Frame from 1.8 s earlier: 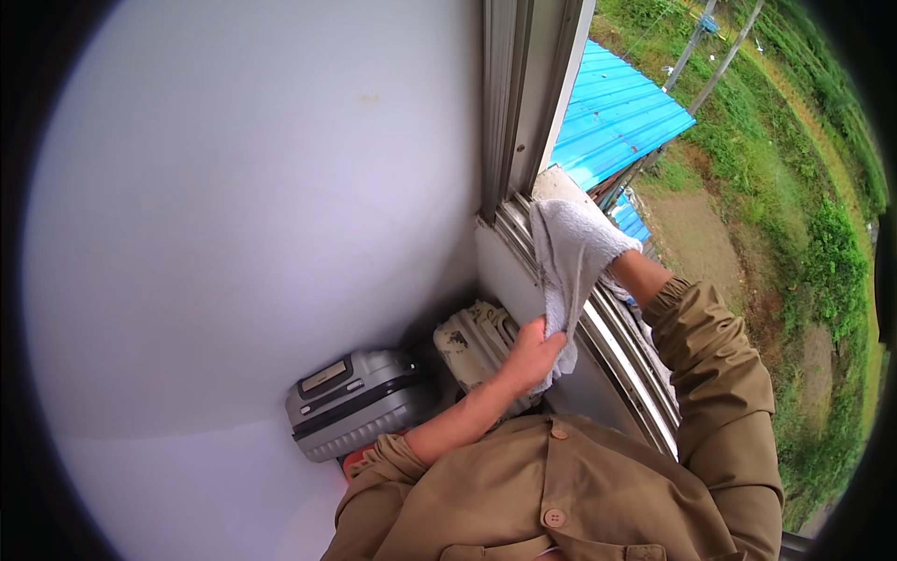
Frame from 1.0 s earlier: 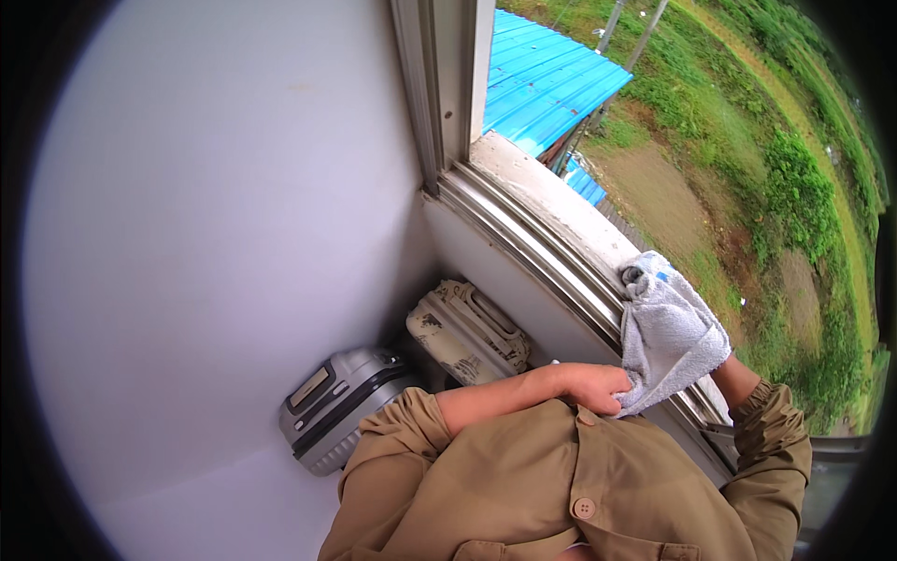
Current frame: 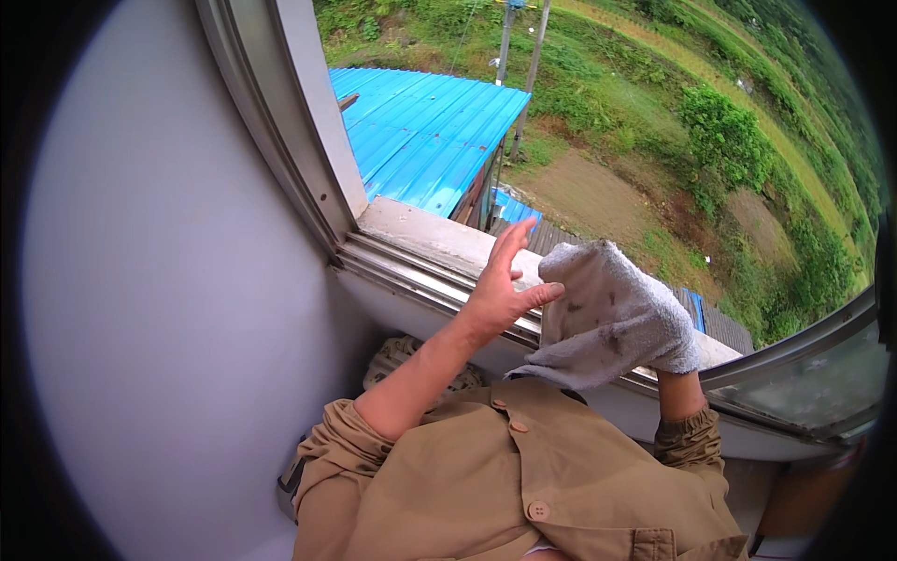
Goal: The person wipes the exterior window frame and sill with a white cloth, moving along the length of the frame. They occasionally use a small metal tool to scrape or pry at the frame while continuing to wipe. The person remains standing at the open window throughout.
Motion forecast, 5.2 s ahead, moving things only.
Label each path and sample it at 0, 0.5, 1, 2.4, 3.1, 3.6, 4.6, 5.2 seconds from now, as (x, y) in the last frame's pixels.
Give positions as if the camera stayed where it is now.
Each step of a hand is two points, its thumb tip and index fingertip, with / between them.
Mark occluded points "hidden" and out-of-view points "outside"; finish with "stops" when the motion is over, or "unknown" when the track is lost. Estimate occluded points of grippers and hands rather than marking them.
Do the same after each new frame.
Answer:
white terry cloth: (610, 317) (558, 275) (602, 208) (430, 291) (555, 322) (442, 312) (535, 333) (418, 301)
left hand: (561, 291)/(533, 228) (464, 170)/(473, 174) (538, 241)/(558, 227) (428, 274)/(428, 268) (563, 348)/(567, 339) (448, 312)/(444, 301) (535, 360)/(540, 351) (433, 309)/(426, 300)
right hand: (607, 324)/(611, 275) (632, 291)/(608, 281) (636, 223)/(615, 186) (366, 249)/(363, 250) (550, 314)/(547, 319) (401, 269)/(397, 273) (533, 317)/(530, 323) (386, 247)/(380, 248)

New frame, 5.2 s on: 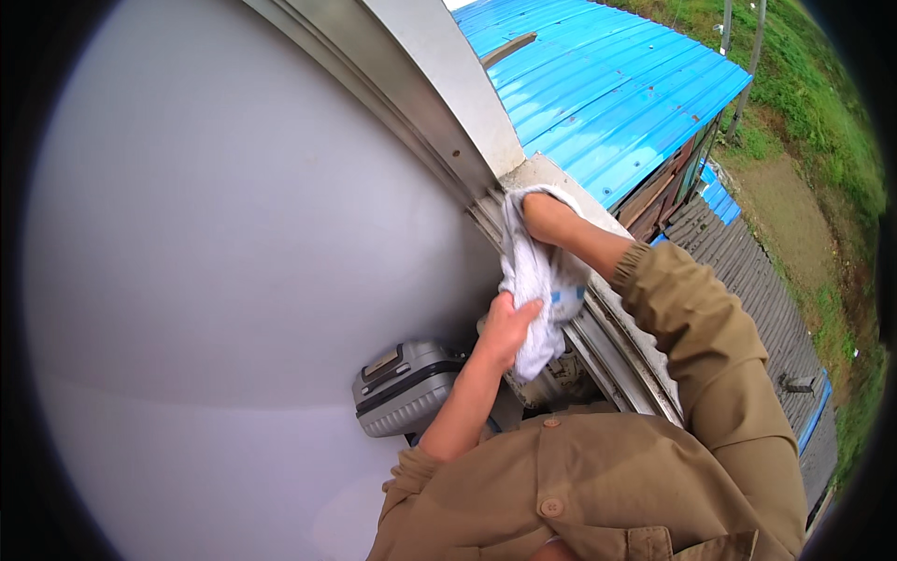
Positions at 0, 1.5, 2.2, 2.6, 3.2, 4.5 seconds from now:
white terry cloth: (538, 285) (554, 356) (534, 340) (538, 342) (538, 334) (493, 290)
left hand: (541, 304)/(543, 289) (545, 399)/(558, 383) (514, 372)/(522, 350) (520, 375)/(527, 357) (521, 373)/(527, 352) (475, 299)/(494, 284)
right hand: (530, 214)/(526, 212) (549, 301)/(550, 299) (558, 294)/(556, 295) (555, 289)/(557, 294) (582, 302)/(576, 295) (496, 214)/(498, 219)

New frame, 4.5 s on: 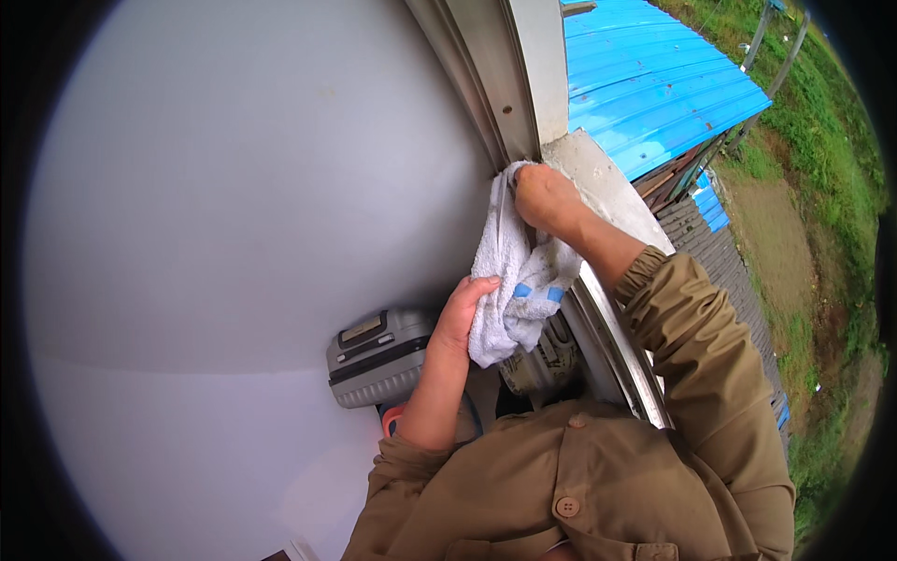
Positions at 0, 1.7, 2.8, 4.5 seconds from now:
white terry cloth: (514, 273) (587, 404) (550, 350) (559, 378)
left hand: (496, 283)/(517, 268) (544, 428)/(539, 413) (500, 381)/(535, 364) (511, 409)/(526, 404)
right hand: (527, 188)/(526, 193) (630, 383)/(630, 384) (635, 320)/(634, 317) (639, 351)/(636, 352)

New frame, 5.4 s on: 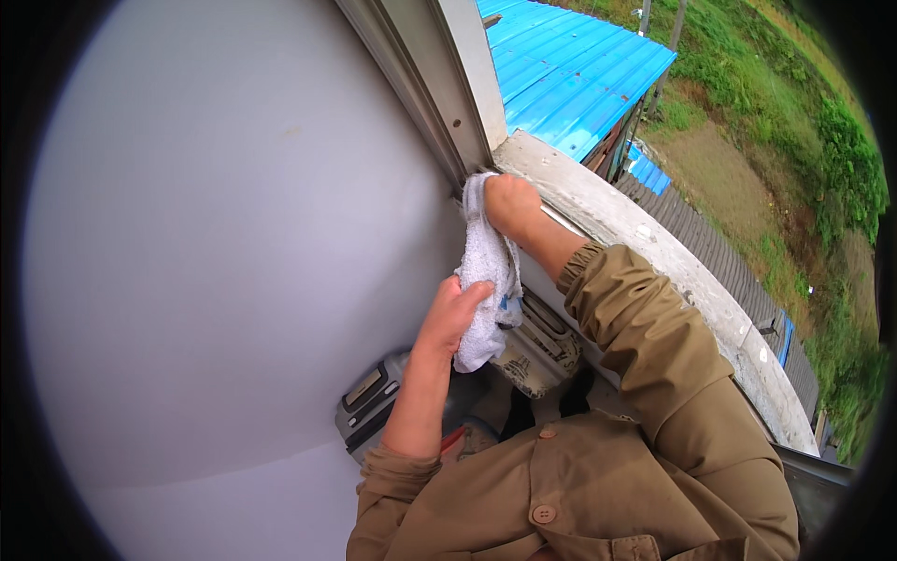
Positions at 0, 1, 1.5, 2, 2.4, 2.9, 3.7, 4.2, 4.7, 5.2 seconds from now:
white terry cloth: (486, 273) (557, 339) (646, 418) (629, 396) (597, 365) (554, 335) (502, 320) (520, 313) (486, 303) (481, 306)
small thin metal tool: hidden hidden hidden hidden hidden (642, 399) (575, 368) (602, 362) (532, 373) (549, 367)
left hand: (491, 285)/(497, 276) (531, 392)/(541, 382) (604, 434)/(598, 419) (573, 421)/(587, 401) (541, 362)/(551, 347) (491, 283)/(523, 278) (433, 289)/(499, 254) (436, 262)/(477, 239) (413, 246)/(465, 214) (416, 263)/(462, 229)
right hand: (495, 196)/(496, 197) (606, 261)/(597, 262) (730, 404)/(724, 400) (695, 421)/(692, 415) (651, 422)/(645, 418) (647, 398)/(636, 413) (578, 390)/(569, 365) (601, 376)/(592, 353) (546, 389)/(541, 379) (554, 377)/(543, 374)

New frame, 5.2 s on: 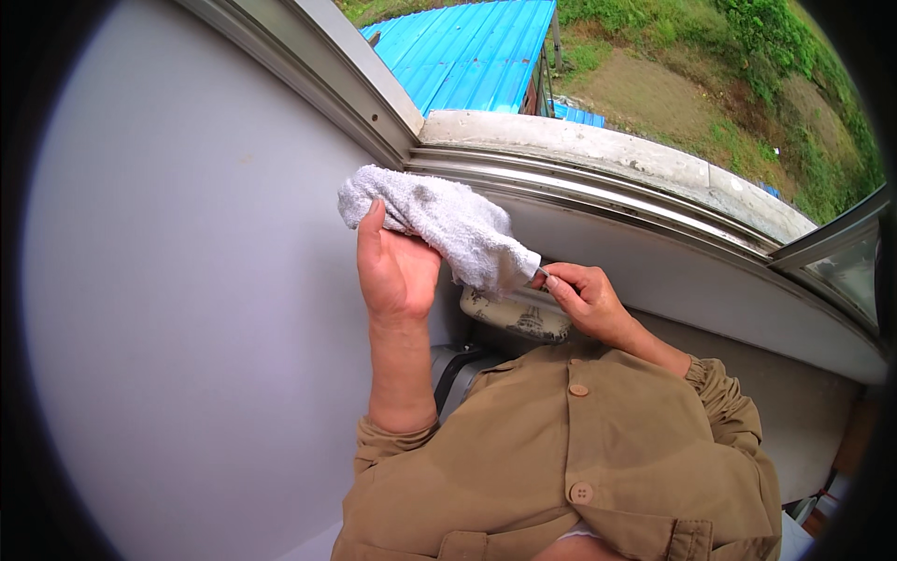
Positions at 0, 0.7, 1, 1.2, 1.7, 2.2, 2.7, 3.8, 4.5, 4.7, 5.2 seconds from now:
white terry cloth: (446, 224) (585, 294) (616, 280) (626, 280) (580, 252) (619, 268) (676, 299) (715, 304) (731, 316) (714, 307) (637, 273)
left hand: (374, 202)/(404, 173) (531, 259)/(518, 236) (602, 254)/(625, 259) (615, 260)/(637, 264) (571, 235)/(585, 232) (630, 273)/(634, 284) (692, 300)/(667, 313) (726, 321)/(701, 324) (740, 315)/(720, 322) (719, 316)/(697, 324) (649, 291)/(628, 310)
right hand: (551, 277)/(541, 282) (631, 286)/(619, 279) (644, 256)/(642, 231) (640, 229)/(629, 208) (554, 198)/(549, 197) (623, 212)/(621, 217) (712, 245)/(698, 245) (740, 271)/(733, 268) (774, 283)/(774, 285) (759, 266)/(755, 269) (668, 219)/(670, 223)

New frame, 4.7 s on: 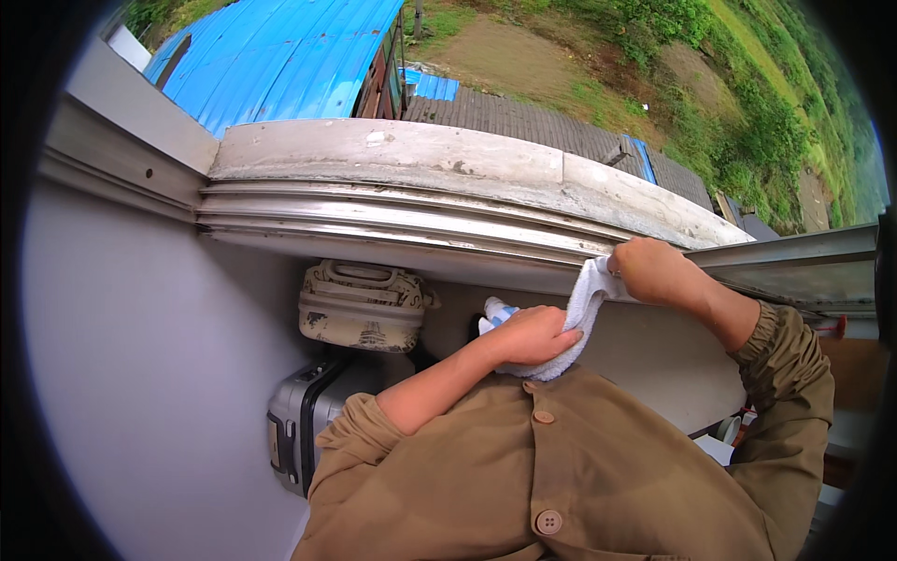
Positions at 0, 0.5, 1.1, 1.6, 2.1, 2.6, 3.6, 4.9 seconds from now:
white terry cloth: (572, 323) (466, 306) (385, 294) (566, 311) (506, 309) (317, 295) (532, 319) (555, 311)
small thin metal tool: hidden hidden hidden hidden (516, 243) hidden hidden (595, 266)
left hand: (578, 334)/(553, 339) (482, 330)/(462, 346) (404, 303)/(405, 314) (571, 341)/(541, 347) (523, 329)/(501, 337) (313, 285)/(325, 276) (539, 339)/(531, 337) (558, 345)/(542, 321)
right hand: (628, 273)/(623, 274) (504, 236)/(506, 240) (398, 224)/(385, 229) (606, 259)/(605, 257) (543, 259)/(519, 247) (301, 231)/(301, 229) (544, 260)/(539, 254) (601, 274)/(589, 250)

